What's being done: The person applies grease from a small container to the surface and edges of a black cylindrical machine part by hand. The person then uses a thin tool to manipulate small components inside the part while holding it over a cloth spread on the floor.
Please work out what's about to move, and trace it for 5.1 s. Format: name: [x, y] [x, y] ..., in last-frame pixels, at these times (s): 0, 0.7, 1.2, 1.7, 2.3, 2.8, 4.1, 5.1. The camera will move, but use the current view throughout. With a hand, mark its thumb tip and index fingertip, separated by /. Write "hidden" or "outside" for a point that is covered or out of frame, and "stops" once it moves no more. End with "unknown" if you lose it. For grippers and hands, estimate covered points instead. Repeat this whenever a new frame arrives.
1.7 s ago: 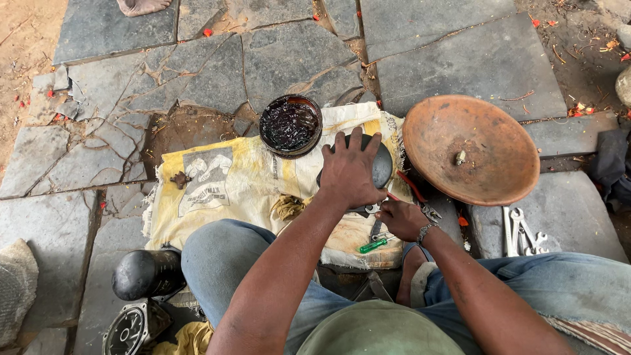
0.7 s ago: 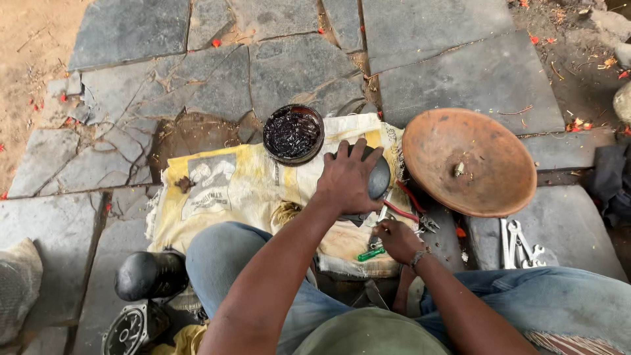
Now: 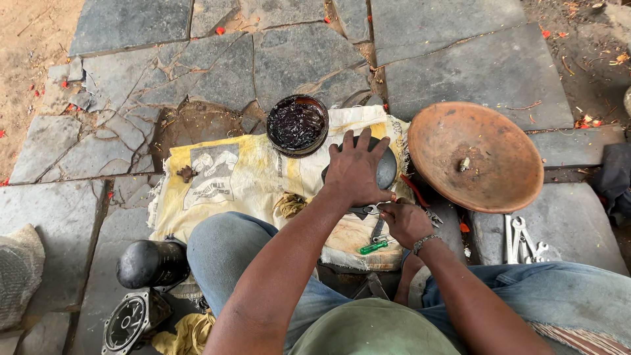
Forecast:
small steel open-end wrench: [379, 210] [373, 210] [369, 223] [374, 221] [392, 209] [386, 210] [386, 208] [390, 214]
left hand: [388, 201]/[385, 139] [383, 194]/[379, 135] [385, 205]/[383, 151] [396, 195]/[366, 136] [386, 201]/[376, 142] [385, 202]/[378, 142] stops
right hand: [382, 214]/[381, 209] [372, 215]/[380, 218] [370, 228]/[378, 228] [371, 224]/[376, 224] [391, 212]/[388, 217] [390, 216]/[387, 220] [388, 208]/[392, 215] [377, 215]/[382, 214]

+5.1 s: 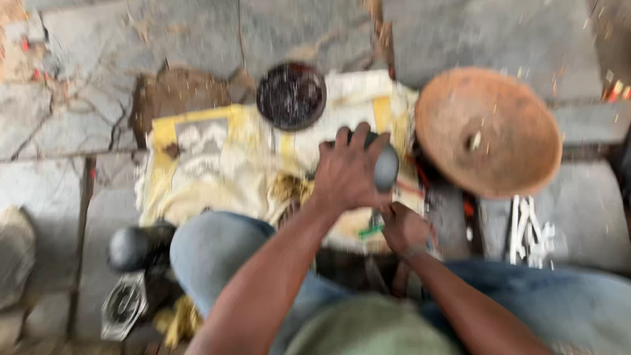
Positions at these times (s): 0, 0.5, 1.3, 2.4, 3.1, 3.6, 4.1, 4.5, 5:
black domed cylindrical machine part: [373, 166] [367, 177] [364, 166] [371, 181] [366, 166] [361, 165] stops
small steel open-end wrench: [387, 207] [389, 211] [383, 201] [376, 216] [382, 205] [395, 186] [389, 202] [403, 185] [399, 193]
left hand: [382, 200]/[380, 139] [384, 213]/[382, 146] [379, 203]/[380, 138] [378, 216]/[390, 154] [390, 191]/[366, 129] [386, 181]/[367, 127] [375, 147]/[350, 122] [371, 139]/[347, 122] [367, 139]/[344, 122]
right hand: [374, 209]/[379, 207] [395, 209]/[397, 219] [375, 210]/[390, 209] [373, 224]/[381, 222] [387, 206]/[389, 207] [404, 187]/[403, 188] [390, 198]/[387, 201] [410, 185]/[409, 184] [401, 196]/[399, 198]

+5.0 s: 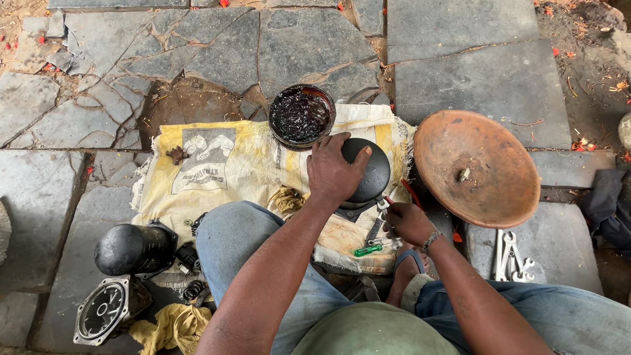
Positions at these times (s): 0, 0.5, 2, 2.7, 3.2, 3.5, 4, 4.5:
left hand: [368, 153]/[347, 136] [369, 153]/[348, 136] [372, 157]/[349, 138] [372, 156]/[349, 138] [372, 155]/[350, 138] [371, 155]/[348, 138] [389, 195]/[381, 152] [389, 192]/[375, 148]
right hand: [389, 214]/[386, 216] [393, 204]/[392, 203] [393, 199]/[393, 195] [395, 202]/[397, 204] [383, 210]/[376, 216] [395, 211]/[390, 216] [390, 205]/[393, 208] [384, 212]/[383, 214]

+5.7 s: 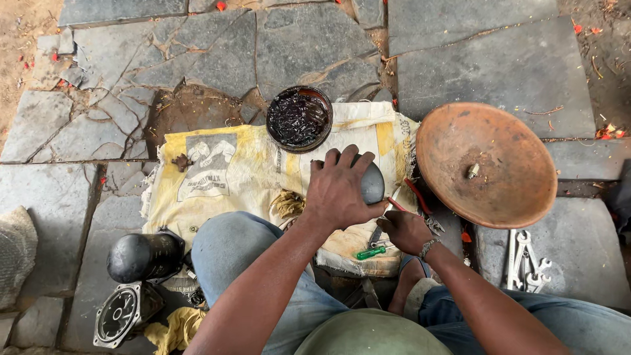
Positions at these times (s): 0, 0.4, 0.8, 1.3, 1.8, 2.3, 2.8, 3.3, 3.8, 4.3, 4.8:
small steel open-end wrench: [382, 219] [378, 229] [388, 213] [383, 221] [375, 230] [394, 214] [381, 217] [380, 225] [369, 231] [401, 203] [408, 212]
left hand: [385, 206]/[368, 154] [386, 218]/[373, 163] [384, 221]/[369, 164] [382, 215]/[367, 160] [384, 215]/[367, 164] [385, 219]/[371, 161] [387, 219]/[371, 156] [386, 210]/[371, 154] [379, 216]/[376, 162] [386, 200]/[370, 155] [394, 198]/[352, 146]
right hand: [380, 223]/[388, 227] [367, 228]/[368, 238] [384, 220]/[390, 227] [378, 225]/[387, 223] [373, 233]/[387, 222] [394, 223]/[396, 220] [383, 221]/[387, 221] [376, 230]/[385, 228] [372, 233]/[380, 245] [404, 201]/[408, 199] [409, 209]/[405, 213]

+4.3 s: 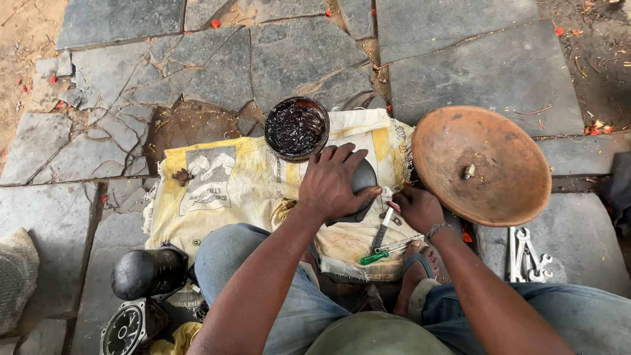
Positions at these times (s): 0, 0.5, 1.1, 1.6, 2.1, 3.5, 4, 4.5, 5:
black domed cylindrical machine part: [353, 185] [355, 177] [353, 177] [353, 173] stops
small steel open-end wrench: [392, 197] [399, 207] [399, 200] [393, 176] [396, 191] [392, 183] [393, 177] [395, 186] [398, 200]
left hand: [378, 193]/[360, 150] [385, 190]/[343, 142] [376, 186]/[353, 137] [378, 181]/[352, 138] [366, 155]/[343, 133] stops
right hand: [395, 195]/[399, 194] [400, 203]/[397, 207] [403, 199]/[404, 201] [397, 178]/[393, 176] [401, 192]/[400, 190] [395, 182]/[392, 182] [399, 175]/[393, 175] [397, 188]/[398, 186] [394, 190]/[396, 188]

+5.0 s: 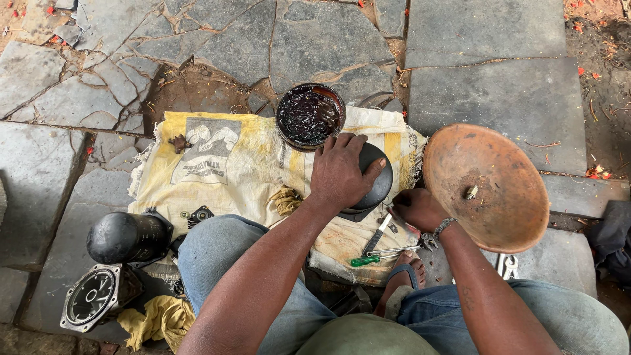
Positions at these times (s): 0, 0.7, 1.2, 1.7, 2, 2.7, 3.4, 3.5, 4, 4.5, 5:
small steel open-end wrench: [397, 216] [397, 214] [396, 194] [398, 196] [397, 199] [398, 197] [398, 197] [399, 196] [401, 198] [398, 214] [400, 195]
right hand: [396, 205]/[397, 203] [396, 200]/[394, 199] [400, 194]/[395, 191] [406, 195]/[402, 191] [400, 197]/[399, 196] [403, 196]/[399, 194] [404, 192]/[398, 191] [404, 193]/[398, 191] [407, 198]/[404, 195] [400, 201]/[397, 198] [404, 193]/[397, 190]

